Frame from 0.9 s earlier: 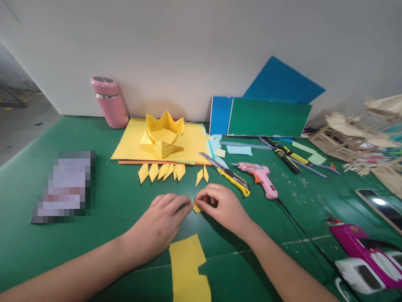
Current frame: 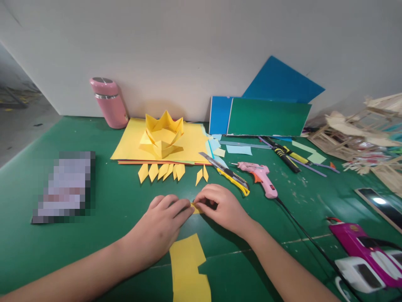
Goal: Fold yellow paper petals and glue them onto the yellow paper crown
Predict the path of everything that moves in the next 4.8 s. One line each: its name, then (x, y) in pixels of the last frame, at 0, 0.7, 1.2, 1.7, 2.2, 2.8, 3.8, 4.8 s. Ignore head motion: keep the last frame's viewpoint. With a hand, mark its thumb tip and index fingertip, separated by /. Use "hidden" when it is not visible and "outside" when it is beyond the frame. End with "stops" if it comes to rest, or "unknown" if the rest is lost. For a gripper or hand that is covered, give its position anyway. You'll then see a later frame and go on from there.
left hand: (176, 219)/(193, 212) (175, 218)/(194, 213) (177, 219)/(193, 212) (177, 219)/(193, 213) (180, 217)/(194, 221) (176, 215)/(194, 219) (174, 212)/(192, 219) (173, 220)/(195, 217)
right hand: (197, 203)/(197, 209) (197, 204)/(196, 212) (200, 202)/(195, 210) (208, 202)/(200, 212) (197, 216)/(198, 208) (197, 212)/(197, 214) (194, 206)/(198, 211) (201, 201)/(193, 204)

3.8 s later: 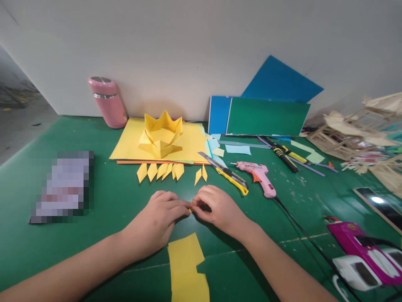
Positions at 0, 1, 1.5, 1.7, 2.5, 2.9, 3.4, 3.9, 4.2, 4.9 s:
left hand: (173, 212)/(190, 219) (172, 220)/(193, 217) (183, 214)/(191, 217) (186, 215)/(188, 209) (186, 208)/(181, 214) (187, 216)/(182, 220) (187, 207)/(184, 214) (187, 205)/(185, 212) (186, 206)/(183, 211) (182, 209)/(178, 216)
right hand: (193, 206)/(196, 211) (200, 201)/(192, 204) (197, 206)/(196, 209) (195, 207)/(192, 205) (186, 209)/(194, 211) (185, 214)/(194, 215) (187, 209)/(194, 212) (186, 206)/(194, 210) (187, 207)/(191, 210) (187, 210)/(187, 215)

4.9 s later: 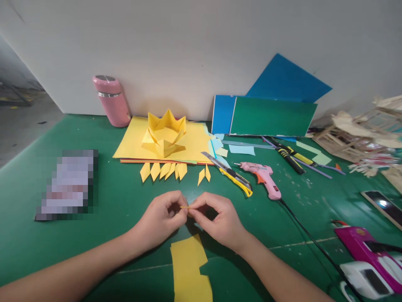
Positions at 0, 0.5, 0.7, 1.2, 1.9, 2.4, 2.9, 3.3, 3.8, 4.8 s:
folded yellow paper petal: (188, 209) (189, 213) (190, 213) (190, 212) (191, 208) (193, 206) (190, 208) (192, 208) (190, 211) (197, 205)
left hand: (186, 209)/(182, 216) (188, 209)/(186, 215) (191, 209)/(187, 214) (189, 207)/(186, 215) (188, 208)/(185, 212) (190, 206)/(188, 208) (187, 209)/(182, 210) (190, 209)/(185, 210) (186, 210)/(181, 213) (188, 209)/(193, 217)
right hand: (190, 210)/(191, 215) (196, 214)/(189, 218) (197, 212)/(191, 217) (194, 208)/(195, 216) (195, 206)/(196, 214) (196, 204)/(199, 209) (195, 207)/(197, 213) (197, 206)/(198, 214) (194, 209)/(195, 216) (196, 204)/(196, 202)

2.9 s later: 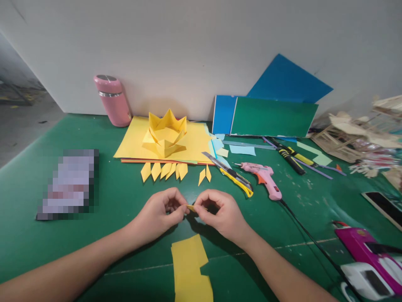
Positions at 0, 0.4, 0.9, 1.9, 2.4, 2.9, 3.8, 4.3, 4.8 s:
left hand: (188, 209)/(183, 210) (190, 209)/(186, 210) (187, 210)/(182, 213) (188, 209)/(193, 217) (188, 206)/(189, 207) (189, 207)/(187, 216) (184, 213)/(181, 218) (184, 213)/(183, 219) (186, 210)/(184, 218)
right hand: (195, 207)/(197, 214) (198, 207)/(199, 214) (195, 209)/(196, 216) (196, 204)/(197, 203) (195, 205)/(194, 209) (194, 208)/(191, 216) (194, 209)/(191, 216) (191, 211)/(189, 217) (195, 210)/(194, 214)

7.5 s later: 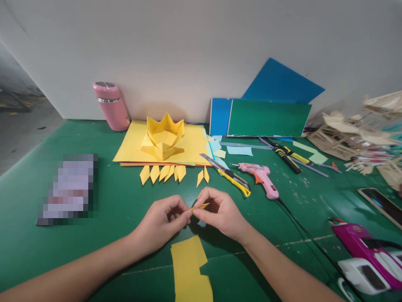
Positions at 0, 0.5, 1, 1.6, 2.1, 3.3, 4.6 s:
folded yellow paper petal: (199, 207) (198, 207) (194, 203) (193, 204) hidden (224, 182) (224, 182)
pile of yellow paper squares: (191, 271) (191, 271) (191, 271) (191, 271) (195, 280) (184, 260) (184, 260)
left hand: (191, 213)/(184, 221) (194, 213)/(186, 219) (192, 209)/(180, 216) (186, 207)/(186, 216) outside/(221, 267) (189, 201)/(185, 190) (193, 211)/(191, 198)
right hand: (192, 213)/(199, 210) (190, 213)/(196, 205) (194, 209)/(194, 189) (201, 195)/(197, 198) (222, 175)/(214, 173) (200, 205)/(191, 184) (191, 205)/(195, 209)

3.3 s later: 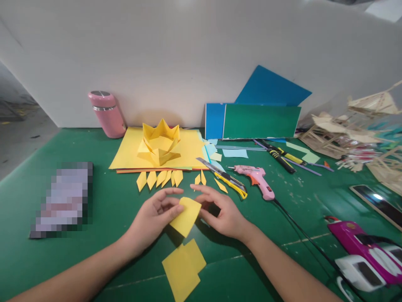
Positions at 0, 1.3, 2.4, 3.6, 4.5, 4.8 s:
small yellow paper square: (186, 216) (188, 213) (188, 213) (189, 210) (191, 209) (188, 213)
left hand: (186, 207)/(183, 196) (190, 217)/(189, 203) (186, 210)/(184, 206) (180, 221)/(191, 223) (178, 225)/(189, 226) (173, 230)/(178, 239)
right hand: (198, 210)/(188, 189) (189, 211)/(192, 215) (193, 205)/(195, 208) (189, 208)/(195, 212) (194, 209)/(190, 199) (193, 209)/(184, 202)

